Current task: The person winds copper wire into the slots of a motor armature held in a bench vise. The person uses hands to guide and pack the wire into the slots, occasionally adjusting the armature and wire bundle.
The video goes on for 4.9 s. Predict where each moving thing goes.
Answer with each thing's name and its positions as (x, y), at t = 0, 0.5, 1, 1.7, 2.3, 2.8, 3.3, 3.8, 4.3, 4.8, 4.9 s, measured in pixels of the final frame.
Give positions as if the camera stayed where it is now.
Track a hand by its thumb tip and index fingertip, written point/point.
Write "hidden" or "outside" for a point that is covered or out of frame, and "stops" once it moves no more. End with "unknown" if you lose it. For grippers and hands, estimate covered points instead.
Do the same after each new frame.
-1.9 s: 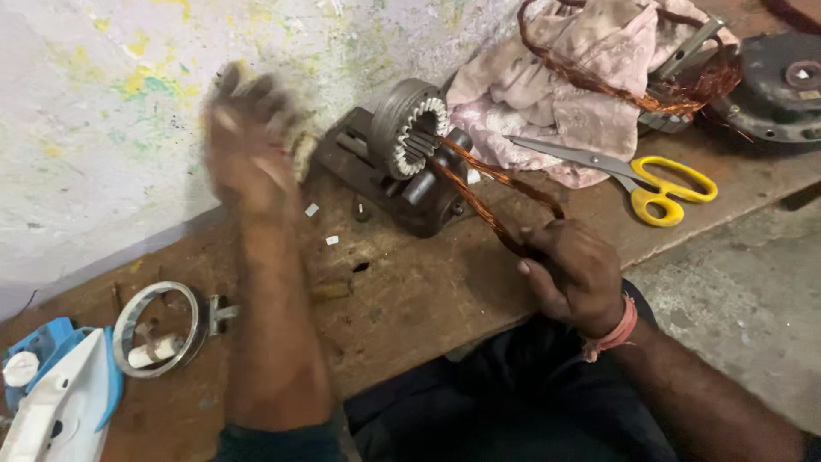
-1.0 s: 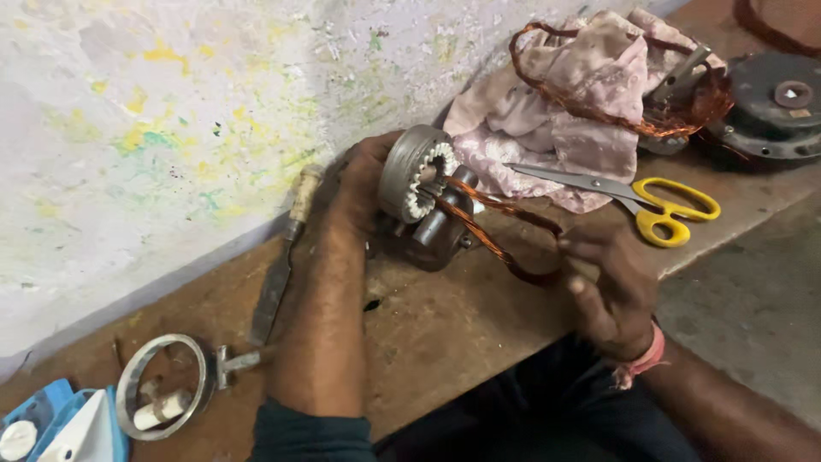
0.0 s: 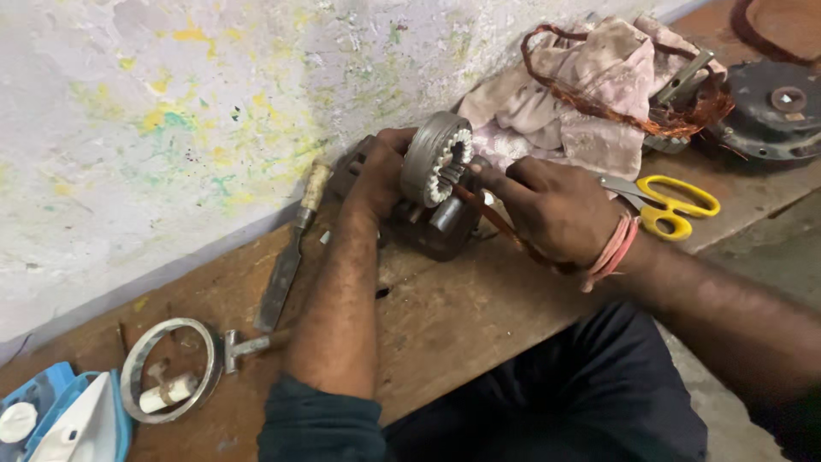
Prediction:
copper wire coil: (503, 228) (530, 264) (496, 222) (502, 227) (489, 181) (521, 194) (514, 192) (513, 192) (518, 193) stops
left hand: (436, 160)/(448, 148) (422, 143)/(439, 144) (429, 152)/(440, 140) (423, 162)/(427, 145) (422, 163)/(423, 154) (432, 163)/(442, 146) (420, 159)/(429, 147) (408, 148)/(429, 141) (385, 182)/(410, 157) (407, 161)/(423, 157) (411, 161)/(426, 157)
right hand: (492, 207)/(474, 171) (463, 201)/(466, 185) (515, 195)/(489, 183) (519, 206)/(496, 181) (474, 232)/(470, 192) (498, 237)/(474, 198) (493, 241)/(478, 200) (501, 250)/(479, 199) stops

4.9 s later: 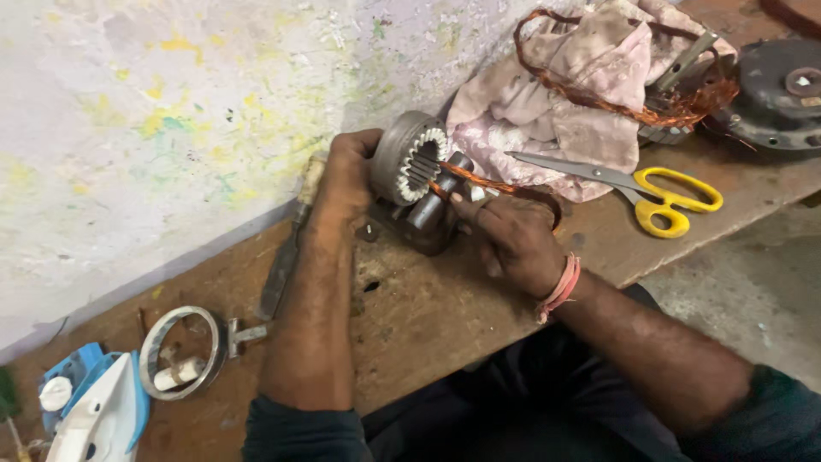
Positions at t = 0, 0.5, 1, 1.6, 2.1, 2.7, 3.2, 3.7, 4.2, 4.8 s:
copper wire coil: (498, 189) (499, 188) (536, 204) (537, 210) (537, 211) (539, 208) (470, 189) (480, 185) (528, 253) (536, 215)
left hand: (394, 157)/(410, 152) (390, 170)/(405, 148) (366, 187)/(389, 146) (375, 186)/(391, 150) (377, 181)/(387, 151) (385, 184)/(399, 155) (476, 264)/(490, 231) (483, 229)/(484, 209) (507, 208)/(505, 175) (519, 208)/(510, 201)
right hand: (479, 245)/(454, 198) (475, 237)/(456, 196) (450, 233)/(436, 185) (456, 237)/(441, 189) (461, 232)/(441, 192) (464, 234)/(448, 190) (489, 209)/(484, 160) (527, 199)/(504, 181) (548, 217)/(533, 198) (622, 231)/(592, 242)

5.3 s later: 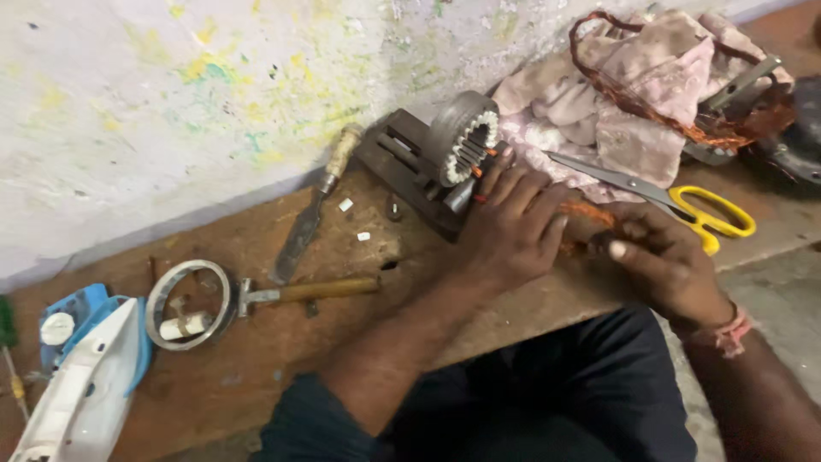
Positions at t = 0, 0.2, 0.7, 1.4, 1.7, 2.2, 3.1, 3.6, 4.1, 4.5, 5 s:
copper wire coil: (580, 213) (551, 212) stops
small white insulation wedge: hidden hidden hidden hidden hidden hidden (482, 234) (477, 229) (493, 188) (493, 157) hidden
left hand: (567, 216)/(567, 189) (443, 189)/(439, 172) (370, 179)/(361, 167) (374, 175)/(369, 163) (377, 175)/(369, 164) (380, 176)/(373, 164) (473, 242)/(473, 226) (468, 231)/(462, 225) (457, 220)/(450, 204) (448, 210)/(443, 204) (448, 213)/(443, 206)
right hand: (621, 246)/(611, 211) (640, 247)/(615, 203) (637, 175)/(624, 160) (536, 188)/(525, 178) (537, 184)/(524, 173) (584, 134)/(577, 124) (501, 248)/(493, 241) (484, 240)/(485, 225) (510, 199)/(508, 195) (494, 171)/(501, 165) (487, 172)/(494, 163)

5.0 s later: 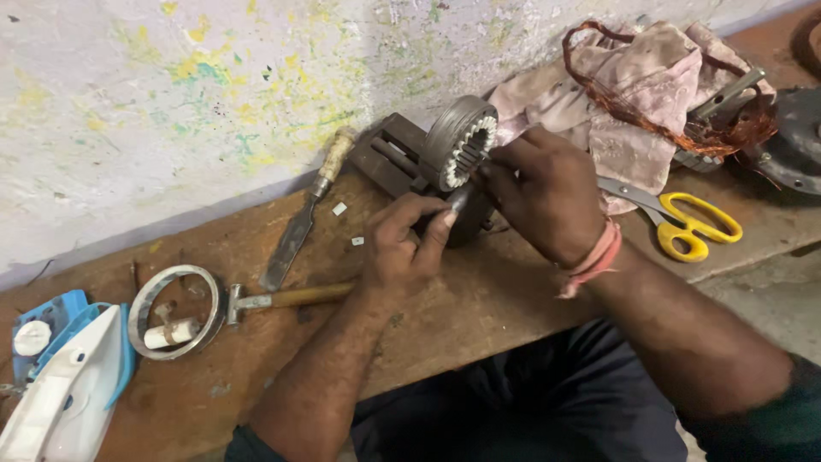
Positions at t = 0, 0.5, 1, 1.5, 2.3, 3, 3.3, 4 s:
left hand: (449, 214)/(444, 207) (440, 208)/(437, 203) (409, 186)/(408, 184) (413, 195)/(395, 168) (475, 182)/(424, 125) (476, 182)/(440, 142) (464, 197)/(432, 137) (461, 208)/(433, 142)
right hand: (487, 174)/(494, 165) (492, 150)/(505, 148) (533, 190)/(523, 179) (509, 201)/(505, 186) (565, 172)/(550, 157) (514, 156)/(498, 147) (505, 193)/(477, 166) (507, 195)/(482, 167)

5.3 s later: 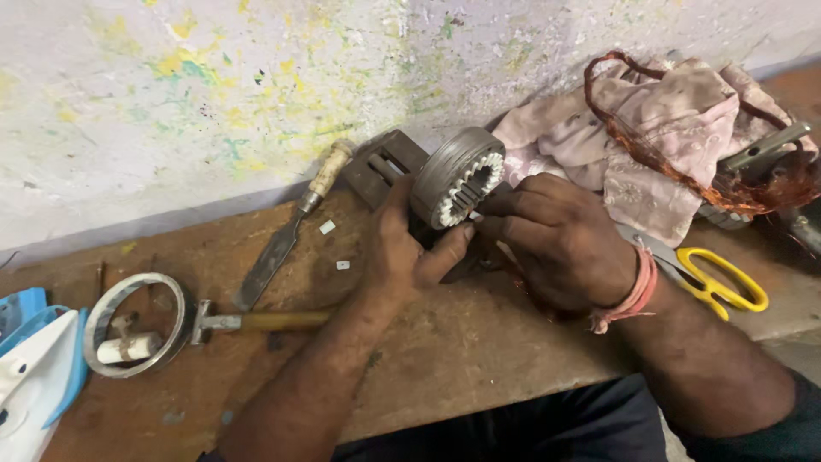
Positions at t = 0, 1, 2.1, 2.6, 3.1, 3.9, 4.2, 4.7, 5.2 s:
right hand: (498, 247)/(484, 227) (495, 243)/(479, 223) (496, 226)/(478, 214) (498, 221)/(484, 208) (492, 239)/(475, 214) (489, 209)/(500, 206) (487, 208)/(496, 204) (503, 196)/(518, 192) (506, 197)/(513, 193)

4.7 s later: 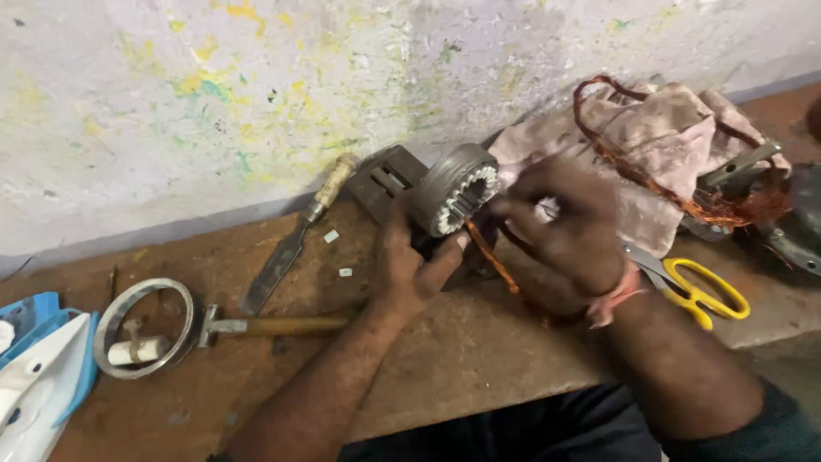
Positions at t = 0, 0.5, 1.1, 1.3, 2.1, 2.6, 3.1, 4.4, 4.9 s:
copper wire coil: (503, 269) (503, 269) (503, 269) (503, 269) (533, 255) (541, 281) (498, 294) (579, 273) (577, 273)
left hand: (461, 238)/(437, 194) (467, 240)/(448, 191) (467, 246)/(449, 189) (467, 247)/(438, 178) (523, 312)/(539, 274) (538, 348)/(532, 336) (555, 423)/(577, 367) (567, 269)/(555, 261) (561, 289)/(563, 246)
right hand: (500, 204)/(514, 200) (503, 205)/(509, 202) (500, 206)/(511, 205) (538, 181)/(534, 180) (544, 258)/(530, 253) (571, 309)/(559, 288) (506, 273)/(501, 226) (620, 253)/(605, 221) (611, 242)/(606, 230)

